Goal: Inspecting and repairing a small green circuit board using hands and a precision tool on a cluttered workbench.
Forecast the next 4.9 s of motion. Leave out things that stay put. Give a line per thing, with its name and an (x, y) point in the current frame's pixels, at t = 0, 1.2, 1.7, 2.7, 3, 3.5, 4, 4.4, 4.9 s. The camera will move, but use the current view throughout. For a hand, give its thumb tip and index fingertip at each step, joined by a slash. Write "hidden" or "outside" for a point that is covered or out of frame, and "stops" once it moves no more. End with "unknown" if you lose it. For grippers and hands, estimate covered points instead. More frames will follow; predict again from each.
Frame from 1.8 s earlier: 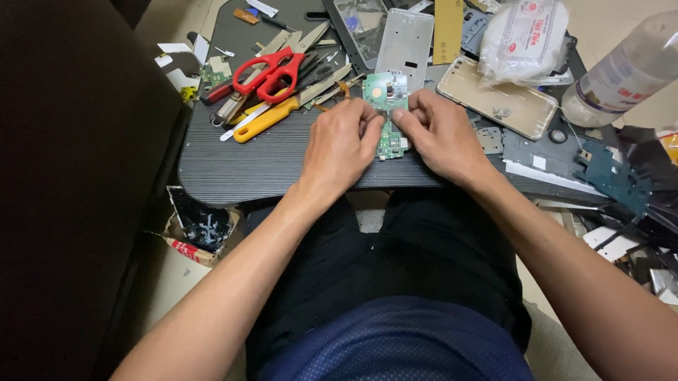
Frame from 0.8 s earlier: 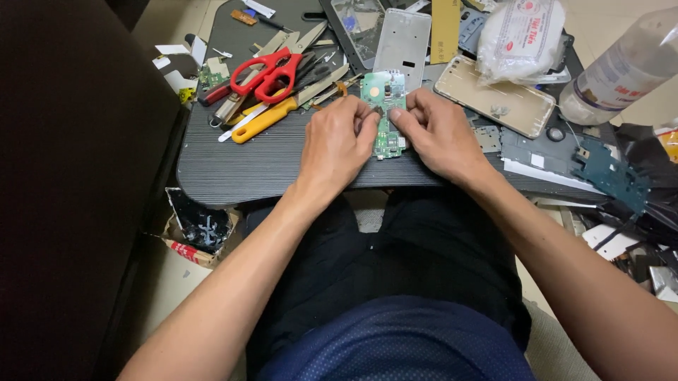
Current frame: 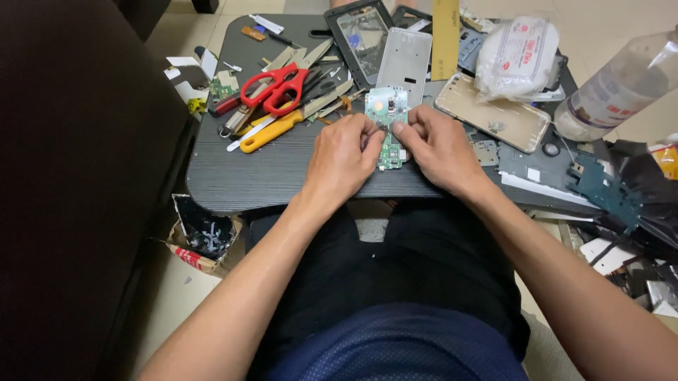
razor blade: (382, 128) (370, 120) (383, 125) stops
left hand: (377, 136)/(370, 143) (363, 126)/(372, 115) (377, 131)/(378, 123) (379, 136)/(375, 137) stops

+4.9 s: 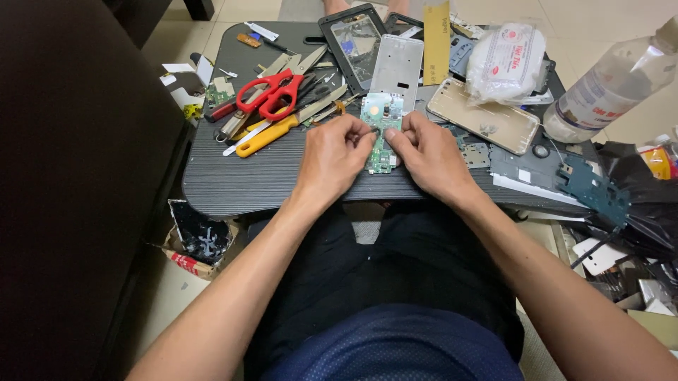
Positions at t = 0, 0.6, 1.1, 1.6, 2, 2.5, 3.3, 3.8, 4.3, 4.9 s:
green circuit board: (381, 132) (381, 133) (382, 132) (382, 131) (382, 131) (383, 132) (382, 132) (389, 120) stops
razor blade: (376, 132) (377, 135) (374, 131) (377, 133) (375, 131) (376, 133) (375, 132) (369, 129) (366, 123) (372, 131)
right hand: (393, 135)/(401, 146) (394, 135)/(403, 146) (394, 135)/(402, 145) (395, 134)/(402, 145) (394, 134)/(402, 145) (394, 134)/(403, 145) (394, 133)/(402, 145) (403, 123)/(410, 131) stops

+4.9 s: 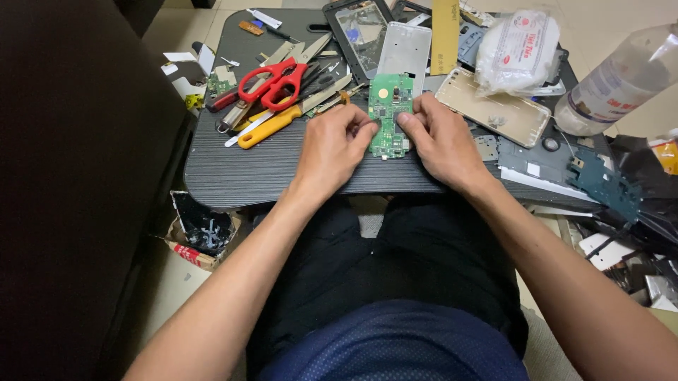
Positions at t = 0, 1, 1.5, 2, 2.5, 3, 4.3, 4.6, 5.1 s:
green circuit board: (391, 115) (389, 118) (389, 118) (389, 116) (392, 129) (382, 149) stops
razor blade: (377, 123) (377, 124) (377, 124) (380, 129) (355, 111) (349, 112) hidden hidden (315, 127)
small cotton wad: (496, 122) (496, 122) (496, 122) (496, 122) (496, 122) hidden hidden hidden (411, 120)
left hand: (372, 131)/(369, 132) (373, 132)/(366, 137) (371, 131)/(368, 137) (374, 136)/(369, 140) (352, 119)/(354, 119) (349, 123)/(353, 113) (340, 139)/(344, 126) (340, 137)/(344, 124) (262, 107)/(253, 107)
right hand: (405, 118)/(414, 125) (403, 119)/(410, 125) (403, 119)/(410, 126) (403, 117)/(408, 125) (409, 116)/(408, 125) (459, 106)/(468, 106) (412, 117)/(409, 122) (413, 124)/(405, 114) (417, 124)/(405, 115)

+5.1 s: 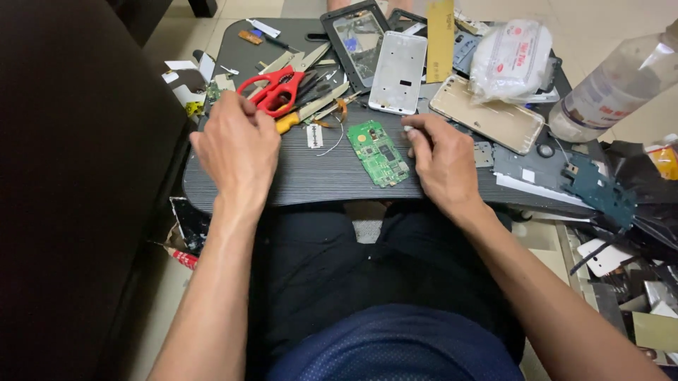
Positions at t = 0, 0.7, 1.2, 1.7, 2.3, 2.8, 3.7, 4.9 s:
metal tweezers: hidden hidden hidden (370, 124) (385, 137) (382, 137) (384, 139) (374, 132)
clear plastic bottle: (609, 89) (609, 89) (609, 89) (609, 89) (609, 89) (609, 89) (609, 89) (593, 70)
left hand: (263, 116)/(254, 116) (276, 138)/(273, 142) (306, 132)/(300, 121) (372, 137)/(369, 122) (383, 144)/(383, 127) (380, 143)/(382, 130) (378, 143)/(381, 136) (370, 138)/(367, 138)
right hand: (414, 133)/(401, 124) (404, 136)/(407, 130) (416, 136)/(413, 127) (409, 134)/(404, 133) (405, 139)/(395, 125) (414, 136)/(414, 118) (415, 136)/(421, 122) (555, 91)/(635, 58)

